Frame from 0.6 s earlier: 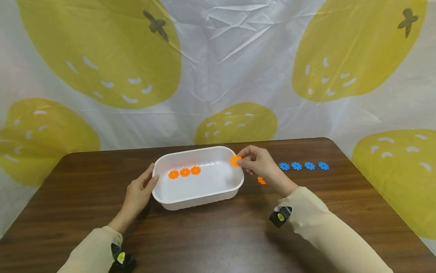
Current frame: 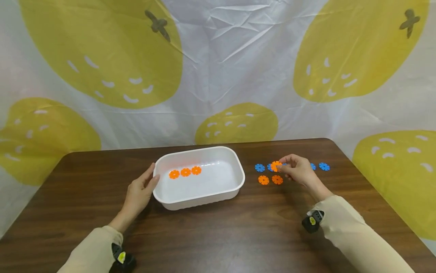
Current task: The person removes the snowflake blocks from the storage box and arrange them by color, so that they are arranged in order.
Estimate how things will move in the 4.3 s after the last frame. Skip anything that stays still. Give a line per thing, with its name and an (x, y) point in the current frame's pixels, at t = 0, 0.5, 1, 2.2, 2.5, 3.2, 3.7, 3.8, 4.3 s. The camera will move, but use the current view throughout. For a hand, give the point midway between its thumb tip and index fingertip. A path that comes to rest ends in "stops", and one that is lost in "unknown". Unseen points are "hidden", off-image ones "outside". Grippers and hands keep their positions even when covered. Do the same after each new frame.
orange snowflake block: (276, 166) (291, 177) stops
right hand: (277, 164) (291, 174) (292, 176) (286, 167) (266, 159) (219, 160) (204, 167) stops

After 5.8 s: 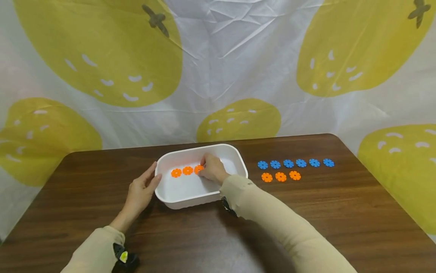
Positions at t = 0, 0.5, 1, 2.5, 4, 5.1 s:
orange snowflake block: (199, 170) (199, 170) (203, 163) (278, 157) (308, 174) hidden
right hand: (205, 168) (205, 168) (208, 161) (280, 156) (309, 174) (292, 161)

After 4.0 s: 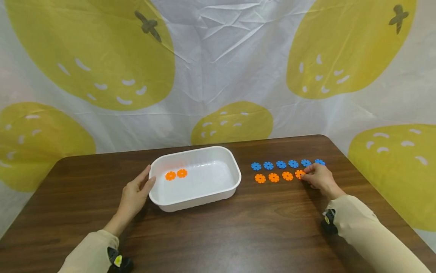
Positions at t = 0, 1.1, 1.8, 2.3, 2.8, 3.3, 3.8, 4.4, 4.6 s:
right hand: (301, 174) (284, 162) (222, 157) (196, 166) (189, 170) stops

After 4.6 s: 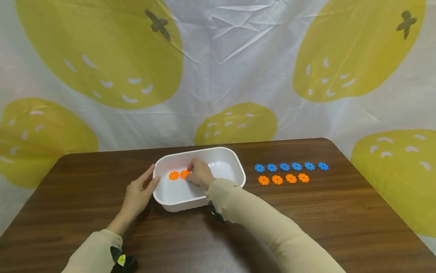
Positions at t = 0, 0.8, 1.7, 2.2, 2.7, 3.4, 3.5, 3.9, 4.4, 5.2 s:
orange snowflake block: (185, 174) (184, 175) (187, 170) (200, 167) (220, 161) (273, 159) (281, 160) (308, 166) (316, 175) (317, 176)
right hand: (193, 173) (193, 173) (194, 167) (206, 164) (225, 159) (275, 157) (283, 158) (308, 164) (315, 173) (316, 176)

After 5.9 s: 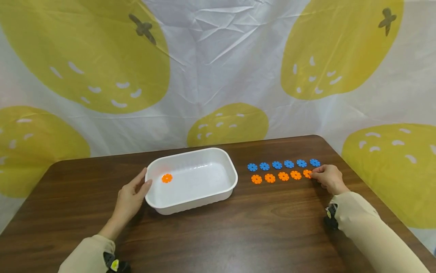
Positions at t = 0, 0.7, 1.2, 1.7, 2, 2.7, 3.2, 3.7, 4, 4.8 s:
right hand: (309, 174) (297, 160) (246, 152) (199, 161) (191, 163) (182, 167) (178, 174) (177, 176) stops

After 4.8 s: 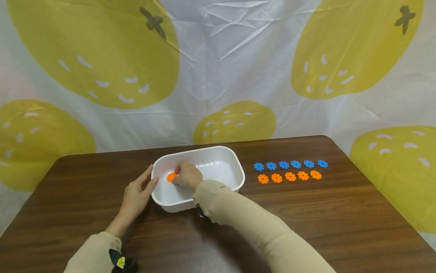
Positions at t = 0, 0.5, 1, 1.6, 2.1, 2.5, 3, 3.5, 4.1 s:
orange snowflake block: (172, 177) (171, 179) (170, 179) (171, 177) (184, 163) (221, 151) (297, 153) (327, 169) (328, 173)
right hand: (180, 176) (180, 177) (181, 176) (180, 173) (193, 161) (228, 152) (297, 154) (324, 168) (325, 175)

